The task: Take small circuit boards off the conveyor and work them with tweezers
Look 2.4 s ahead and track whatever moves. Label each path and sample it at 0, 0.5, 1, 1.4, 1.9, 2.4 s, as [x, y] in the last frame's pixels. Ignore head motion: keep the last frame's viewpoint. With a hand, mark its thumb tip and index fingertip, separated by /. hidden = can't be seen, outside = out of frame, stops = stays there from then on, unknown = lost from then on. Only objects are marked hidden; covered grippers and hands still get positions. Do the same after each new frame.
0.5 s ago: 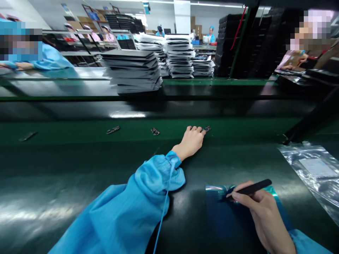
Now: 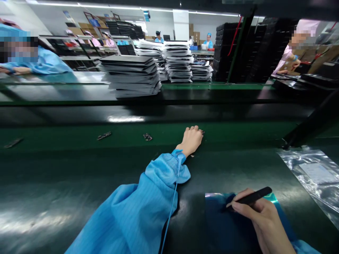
small dark circuit board: [202, 132] [187, 137] stops
left hand: [202, 137]/[199, 134] [203, 148]/[200, 144] [199, 163]/[200, 152] [199, 167]/[201, 156] stops

